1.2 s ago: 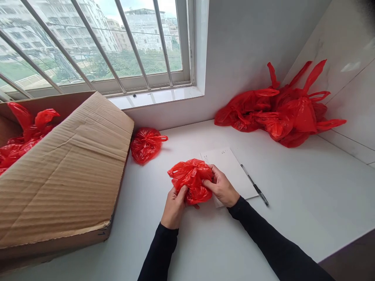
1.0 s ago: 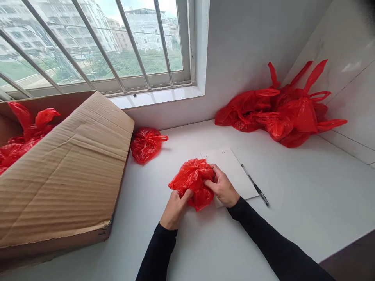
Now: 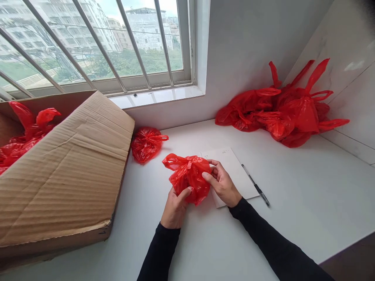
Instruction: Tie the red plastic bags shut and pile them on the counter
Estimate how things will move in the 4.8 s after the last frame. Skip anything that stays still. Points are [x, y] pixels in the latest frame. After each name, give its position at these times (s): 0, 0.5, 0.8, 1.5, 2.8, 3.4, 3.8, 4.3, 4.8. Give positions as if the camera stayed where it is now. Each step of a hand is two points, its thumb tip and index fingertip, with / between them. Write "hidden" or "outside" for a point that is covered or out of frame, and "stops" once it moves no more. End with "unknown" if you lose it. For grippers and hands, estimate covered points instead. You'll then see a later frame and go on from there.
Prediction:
red plastic bag: [190, 178] [189, 177] [188, 172] [189, 177] [199, 191] [179, 151] [170, 139] [166, 137] [166, 137]
left hand: [192, 185]/[191, 177] [195, 189]/[191, 178] [190, 183]/[192, 183] [188, 185]/[184, 176] [190, 197]/[185, 170] [168, 191]/[158, 179] [168, 190]/[158, 180] [171, 182]/[160, 174] [173, 181]/[164, 173]
right hand: [204, 174]/[205, 163] [202, 178]/[201, 166] [200, 182]/[197, 171] [203, 184]/[204, 179] [205, 173]/[203, 170] [178, 132]/[180, 132] [168, 139]/[170, 129] [209, 117]/[212, 114] [215, 125]/[217, 121]

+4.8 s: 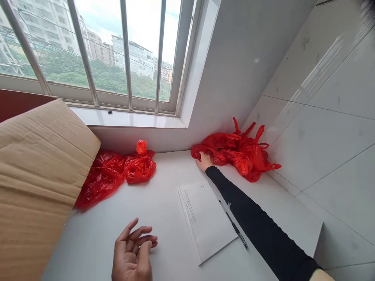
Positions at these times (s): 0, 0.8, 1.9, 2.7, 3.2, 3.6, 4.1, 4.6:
red plastic bag: [203, 151] [166, 231] [176, 257] [175, 265] [177, 263] [175, 265] [173, 247] [178, 251]
left hand: [150, 234]/[137, 221] [150, 235]/[157, 215] [176, 242]/[171, 217] [173, 236]/[171, 221] [178, 238]/[174, 220] [175, 237]/[171, 217] [172, 236]/[163, 219] [179, 242]/[172, 219]
right hand: [196, 159]/[198, 155] [196, 219]/[193, 220] [195, 214]/[186, 219] [192, 216]/[185, 214] [196, 210]/[190, 215] [187, 232]/[184, 212] [192, 225]/[187, 201] [189, 224]/[183, 219]

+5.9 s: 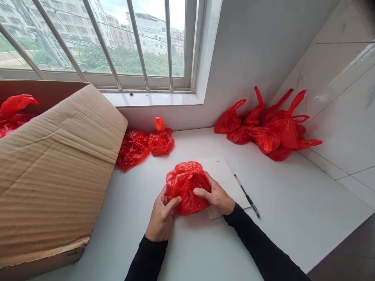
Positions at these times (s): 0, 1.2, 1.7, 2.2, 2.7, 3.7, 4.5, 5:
red plastic bag: [187, 187] [189, 191] [188, 195] [193, 191] [190, 187] [189, 189] [183, 187] [185, 183]
left hand: [184, 196]/[180, 178] [180, 190]/[183, 188] [185, 194]/[182, 185] [192, 201]/[190, 186] [186, 194]/[185, 181] [183, 193]/[186, 186] [181, 196]/[178, 180] [187, 194]/[189, 192]
right hand: [195, 190]/[192, 175] [194, 195]/[191, 183] [193, 196]/[188, 181] [196, 187]/[193, 179] [195, 188]/[191, 176] [195, 187]/[191, 179] stops

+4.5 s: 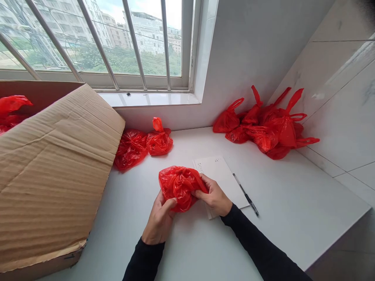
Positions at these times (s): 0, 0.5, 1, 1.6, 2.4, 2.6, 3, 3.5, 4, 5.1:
red plastic bag: [181, 187] [184, 184] [185, 185] [185, 184] [184, 182] [184, 183] [179, 183] [176, 181] [178, 182] [186, 189]
left hand: [180, 197]/[177, 180] [185, 195]/[187, 192] [185, 194]/[185, 186] [182, 191]/[182, 184] [182, 193]/[182, 184] [185, 197]/[185, 188] [181, 193]/[179, 185] [184, 196]/[179, 185] [184, 192]/[182, 190] [179, 190]/[185, 184]
right hand: [192, 192]/[188, 181] [193, 188]/[189, 182] [193, 191]/[189, 185] [192, 187]/[188, 182] [193, 184]/[191, 187] [194, 183]/[197, 193] [188, 194]/[185, 189] [190, 196]/[186, 180] [189, 190]/[188, 187] [195, 183]/[192, 181]

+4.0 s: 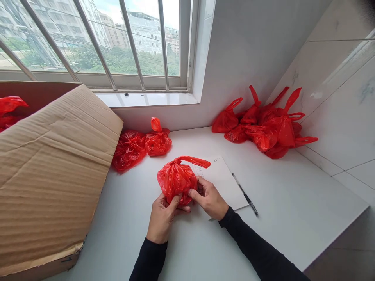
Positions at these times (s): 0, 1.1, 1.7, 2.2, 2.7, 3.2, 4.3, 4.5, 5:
red plastic bag: [177, 183] [183, 190] [178, 193] [179, 198] [182, 189] [175, 135] stops
red plastic bag: [236, 135] [236, 135] [236, 135] [236, 135] [236, 135] [236, 135] [236, 135] [231, 136] [223, 145]
red plastic bag: [264, 138] [264, 138] [264, 138] [264, 138] [264, 138] [264, 138] [264, 138] [264, 138] [255, 150]
left hand: [183, 193]/[181, 191] [178, 191]/[184, 184] [173, 190]/[170, 177] [172, 190]/[170, 178] [165, 191]/[165, 177] [162, 191]/[165, 181] [167, 190]/[167, 179] [164, 193]/[166, 185] [165, 193]/[167, 184]
right hand: [188, 191]/[187, 187] [194, 184]/[191, 181] [196, 190]/[188, 191] [187, 197]/[185, 177] [191, 171]/[190, 166] [175, 133]/[177, 126] [235, 135]/[236, 133] [224, 142]/[225, 141] [226, 141]/[228, 144]

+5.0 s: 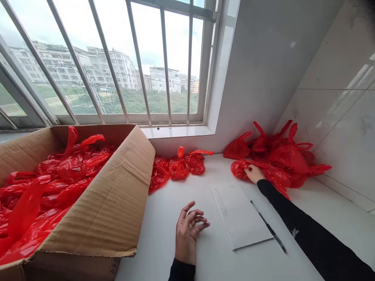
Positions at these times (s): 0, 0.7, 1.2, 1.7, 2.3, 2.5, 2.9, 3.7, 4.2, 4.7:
red plastic bag: [241, 169] [209, 225] [221, 223] [224, 219] [222, 217] [221, 216] [221, 215] [216, 204] [215, 202] [212, 201]
left hand: [195, 210]/[195, 203] [200, 209]/[200, 202] [213, 215]/[208, 202] [211, 214]/[208, 204] [210, 215]/[208, 204] [210, 217]/[205, 205] [206, 211]/[206, 206] [208, 210]/[200, 196] [211, 213]/[199, 196] [204, 211]/[202, 201]
right hand: [243, 166]/[246, 169] [227, 201]/[220, 204] [221, 203]/[218, 205] [221, 206]/[217, 201] [222, 209]/[217, 198] [220, 213]/[215, 203] [222, 210]/[217, 205] [225, 204]/[216, 193] [222, 215]/[217, 192] [215, 222]/[213, 201]

